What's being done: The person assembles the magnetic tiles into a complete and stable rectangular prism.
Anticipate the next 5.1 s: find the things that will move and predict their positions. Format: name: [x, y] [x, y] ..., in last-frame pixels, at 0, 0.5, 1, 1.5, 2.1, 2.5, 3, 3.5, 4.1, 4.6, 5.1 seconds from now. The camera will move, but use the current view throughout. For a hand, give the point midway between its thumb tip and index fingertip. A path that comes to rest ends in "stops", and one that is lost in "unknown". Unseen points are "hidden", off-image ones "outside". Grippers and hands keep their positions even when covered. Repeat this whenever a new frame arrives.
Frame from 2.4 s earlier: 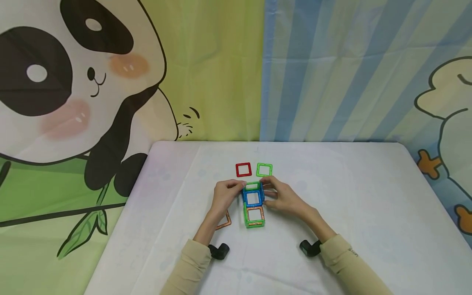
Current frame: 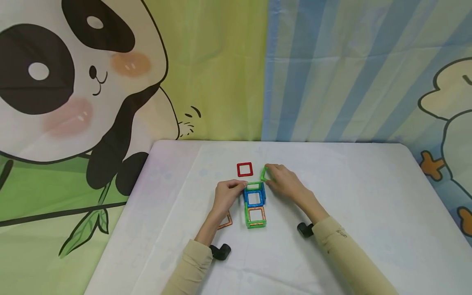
blue and green magnetic tile box: [255, 205] [255, 204] [255, 204] [255, 204] [255, 204] [254, 205] [256, 204] [256, 205] [256, 205] [258, 201] [265, 198]
green square magnetic tile: [264, 174] [273, 180] [276, 191] [275, 204] [272, 211] [268, 212] [266, 212] [266, 212] [266, 212] [270, 203] [276, 193]
right hand: [264, 174] [271, 180] [273, 192] [273, 205] [270, 212] [266, 214] [266, 213] [265, 213] [265, 216] [272, 210] [282, 197]

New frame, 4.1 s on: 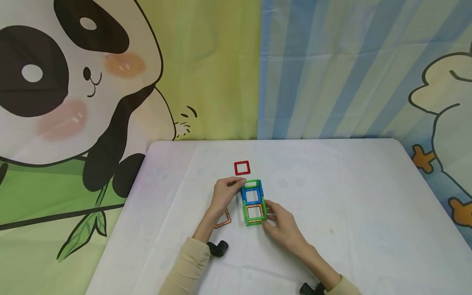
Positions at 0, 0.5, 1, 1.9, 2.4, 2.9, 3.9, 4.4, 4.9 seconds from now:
blue and green magnetic tile box: [254, 202] [256, 199] [263, 196] stops
green square magnetic tile: [264, 209] [268, 200] [273, 190] [272, 187] stops
left hand: [243, 181] [241, 182] [243, 188] [246, 193] [246, 193] [240, 178] [241, 167] [235, 168] [244, 172]
right hand: [263, 213] [270, 206] [279, 194] stops

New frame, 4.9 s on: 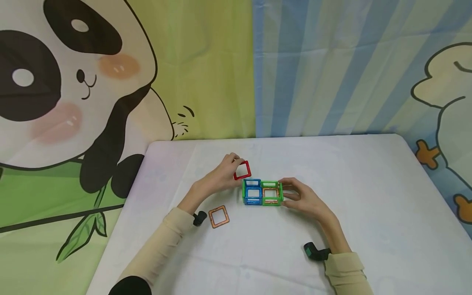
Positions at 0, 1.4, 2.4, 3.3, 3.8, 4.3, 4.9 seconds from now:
red square magnetic tile: [242, 170] [272, 188] stops
orange square magnetic tile: [219, 216] [219, 216] [219, 216] [221, 217] [224, 213] [233, 198] [250, 189]
left hand: [241, 172] [274, 191] [257, 190] [219, 219] [221, 218] [233, 200] [253, 190]

